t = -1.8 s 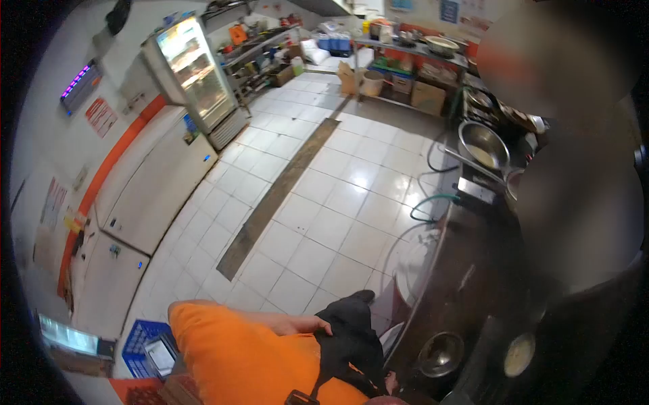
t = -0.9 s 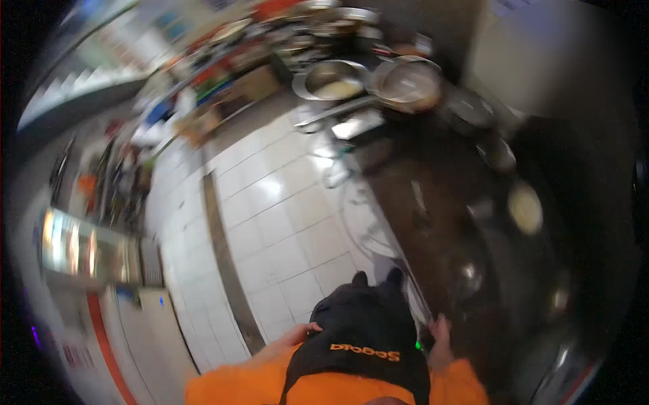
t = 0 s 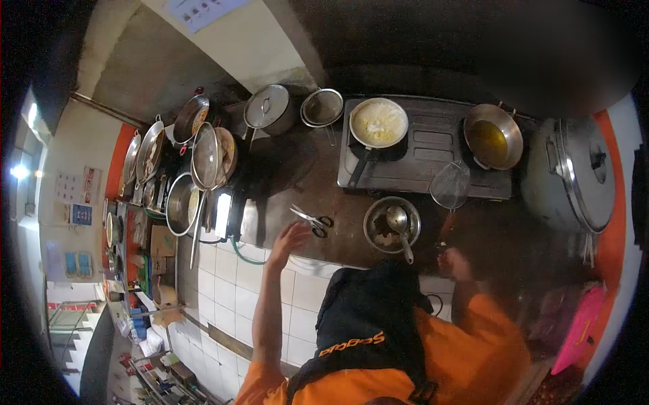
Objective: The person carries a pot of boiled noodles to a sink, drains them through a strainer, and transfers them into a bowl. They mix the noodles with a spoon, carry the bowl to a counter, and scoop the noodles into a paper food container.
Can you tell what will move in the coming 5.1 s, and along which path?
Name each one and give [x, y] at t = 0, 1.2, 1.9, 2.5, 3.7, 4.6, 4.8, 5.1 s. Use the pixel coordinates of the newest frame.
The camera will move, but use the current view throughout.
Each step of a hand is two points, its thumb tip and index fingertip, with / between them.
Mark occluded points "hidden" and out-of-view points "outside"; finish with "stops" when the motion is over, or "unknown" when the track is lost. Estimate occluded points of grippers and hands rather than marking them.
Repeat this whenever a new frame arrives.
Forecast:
small saucepan with black handle: [378, 124] [378, 124] [351, 143] [224, 291] outside outside outside outside
mesh strainer with wooden handle: [450, 185] [470, 211] [416, 222] [280, 272] [146, 359] [139, 362] [136, 376] [139, 393]
boiled yellow noodles: [378, 126] [378, 126] [352, 144] [223, 293] outside outside outside outside
left hand: [297, 226]/[302, 219] [334, 167]/[348, 172] [341, 183]/[346, 198] [242, 329]/[253, 336] [189, 404]/[190, 403] outside/[166, 404] outside outside
right hand: [439, 252]/[438, 257] [469, 248]/[469, 247] [494, 213]/[492, 211] [278, 230]/[279, 224] [141, 350]/[139, 349] [131, 357]/[130, 355] [131, 370]/[130, 370] [133, 385]/[132, 385]

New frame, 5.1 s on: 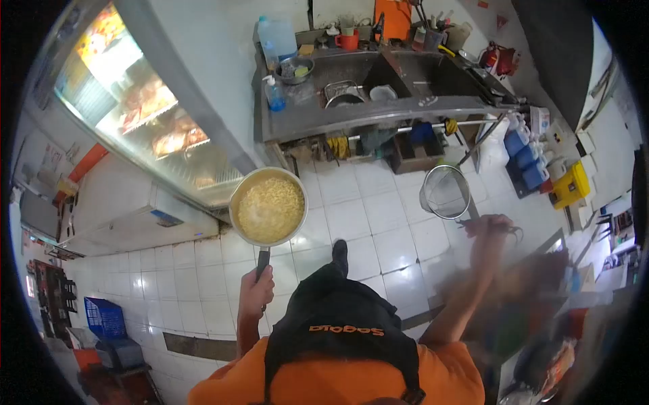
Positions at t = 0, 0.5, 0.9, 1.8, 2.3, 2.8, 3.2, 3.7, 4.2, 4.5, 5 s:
small saucepan with black handle: [268, 207] [339, 75] [406, 37] [441, 30] [447, 27] [415, 24] [412, 42] [418, 46] [420, 55] [409, 45] [315, 124]
mesh strainer with wooden handle: [445, 192] [471, 90] [452, 48] [450, 41] [450, 39] [455, 27] [451, 34] [451, 34] [448, 37] [428, 25] [326, 99]
boiled yellow noodles: [270, 209] [339, 76] [407, 38] [444, 38] [449, 40] [454, 29] [451, 37] [452, 37] [449, 39] [426, 24] [325, 101]
left hand: [270, 266]/[268, 276] [329, 108]/[325, 115] [398, 55]/[396, 59] [430, 39]/[423, 41] [431, 37]/[425, 36] [411, 39]/[403, 41] [408, 56]/[405, 56] [415, 59]/[412, 59] [416, 69]/[414, 70] [411, 61]/[411, 65] [351, 149]/[357, 161]
right hand: [485, 218]/[489, 217] [498, 112]/[503, 113] [467, 57]/[471, 53] [457, 39]/[462, 39] [460, 43]/[463, 40] [466, 36]/[469, 34] [462, 41]/[464, 38] [463, 40]/[465, 38] [456, 44]/[459, 41] [439, 48]/[444, 45] [381, 101]/[378, 110]

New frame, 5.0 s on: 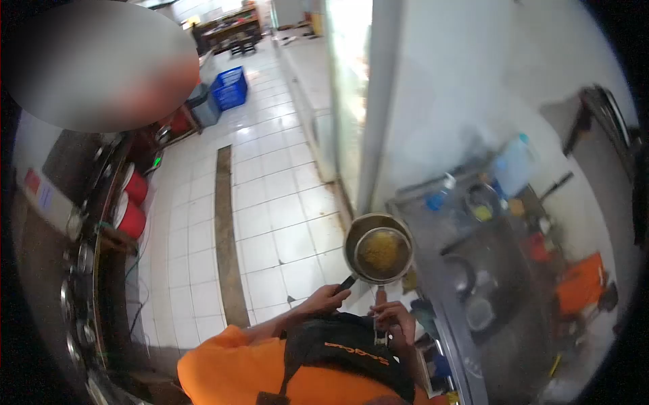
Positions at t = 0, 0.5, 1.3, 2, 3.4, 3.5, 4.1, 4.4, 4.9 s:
small saucepan with black handle: [377, 248] [208, 217] [130, 214] [117, 162] [93, 169] [92, 169] [91, 174] [88, 183] [87, 204]
mesh strainer with wooden handle: [382, 252] [199, 216] [120, 200] [114, 158] [101, 164] [101, 165] [92, 168] [86, 181] [87, 203]
boiled yellow noodles: [380, 251] [212, 220] [126, 208] [118, 162] [105, 167] stops
left hand: [350, 290]/[342, 299] [213, 253]/[218, 263] [138, 217]/[143, 222] [119, 168]/[120, 171] [98, 165]/[98, 165] [98, 164]/[98, 165] [95, 171]/[96, 171] [93, 179]/[94, 178] [92, 199]/[94, 198]
right hand: [391, 317]/[382, 315] [225, 240]/[227, 242] [130, 193]/[129, 197] [120, 158]/[119, 160] [108, 159]/[107, 158] [108, 160]/[108, 158] [100, 161]/[100, 160] [93, 173]/[91, 173] [112, 163]/[112, 161]

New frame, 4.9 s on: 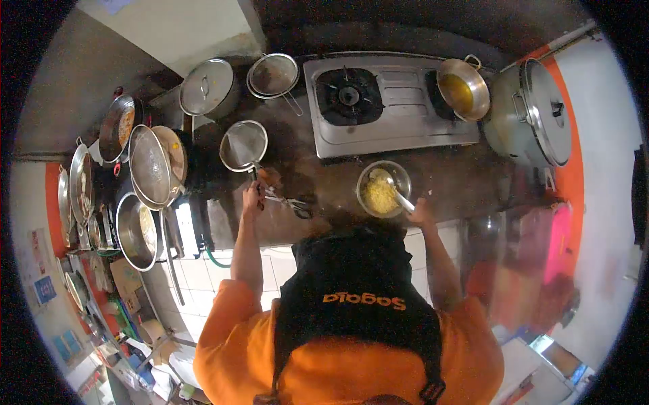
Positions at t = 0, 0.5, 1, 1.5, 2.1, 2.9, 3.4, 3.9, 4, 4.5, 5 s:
small steel mixing bowl: [383, 188] [383, 188] [383, 185] [393, 191] [401, 198] [401, 197] [398, 196] [403, 192] [408, 192] stops
metal spoon with white handle: [396, 193] [392, 183] [387, 200] [401, 189] [408, 190] [410, 187] [409, 203] [413, 200] [411, 203] [415, 191] [411, 199]
boiled yellow noodles: [380, 195] [384, 193] [387, 182] [392, 190] [400, 199] [401, 198] [406, 199] [401, 194] [399, 195] [403, 190] [407, 194]
left hand: [258, 177]/[263, 182] [290, 189]/[272, 180] [359, 194]/[353, 179] [369, 197]/[364, 191] [379, 203]/[377, 196] [376, 195]/[377, 192] [373, 200]/[376, 189] [376, 196]/[379, 186] [382, 198]/[384, 187] [382, 198]/[382, 180] [387, 197]/[385, 184]
right hand: [406, 208]/[418, 195] [407, 199]/[407, 191] [406, 213]/[400, 200] [413, 204]/[406, 197] [422, 209]/[415, 204] [425, 210]/[421, 206] [433, 214]/[425, 204] [424, 215]/[422, 202] [425, 216]/[421, 205] [437, 209]/[432, 195] [434, 217]/[428, 203]

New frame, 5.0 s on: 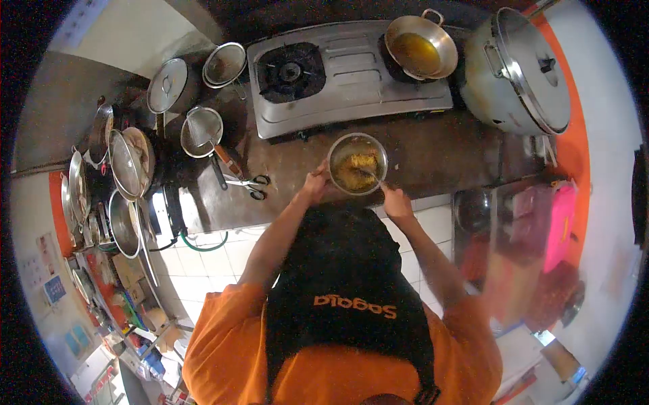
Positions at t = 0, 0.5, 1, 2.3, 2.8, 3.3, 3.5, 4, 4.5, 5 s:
boiled yellow noodles: [356, 169] [353, 170] [354, 168] [358, 169] [359, 168] [364, 157] [361, 163] [358, 170] stops
right hand: [388, 195]/[382, 178] [381, 181]/[373, 163] [384, 178]/[380, 167] [383, 189]/[382, 186] [382, 189]/[383, 182] [382, 194]/[377, 179] [386, 190]/[381, 174] [388, 183]/[385, 180] [388, 185]/[383, 178] [382, 194]/[376, 188]

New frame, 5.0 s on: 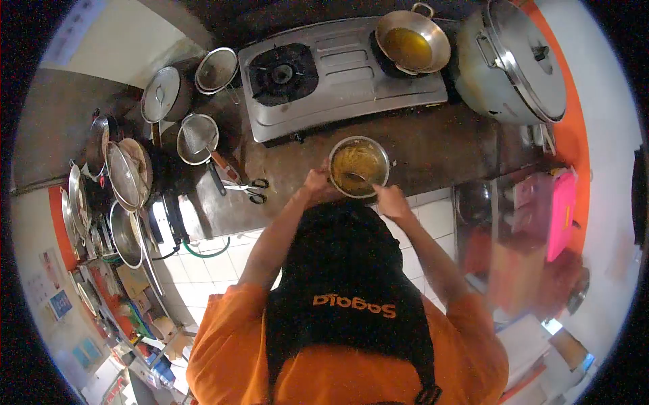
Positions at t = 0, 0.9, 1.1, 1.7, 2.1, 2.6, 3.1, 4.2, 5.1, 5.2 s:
small steel mixing bowl: [358, 167] [359, 169] [359, 167] [357, 168] [354, 169] [355, 170] [355, 172] [350, 172] stops
metal spoon with white handle: [364, 180] [380, 166] [364, 166] [375, 165] [359, 168] [370, 167] [353, 175] [367, 174] [365, 177] [357, 189]
left hand: [333, 170]/[334, 163] [336, 174]/[334, 165] [331, 169]/[333, 157] [327, 173]/[326, 159] [325, 167]/[328, 162] [327, 169]/[326, 159] [327, 176]/[324, 162] [322, 173]/[326, 169] [320, 173]/[321, 163] [318, 173]/[321, 164]
right hand: [381, 192]/[375, 186] [390, 185]/[388, 171] [378, 189]/[374, 170] [381, 194]/[379, 182] [374, 189]/[370, 175] [384, 191]/[381, 180] [375, 189]/[367, 175] [379, 192]/[380, 179] [372, 199]/[370, 182] [363, 208]/[360, 193]

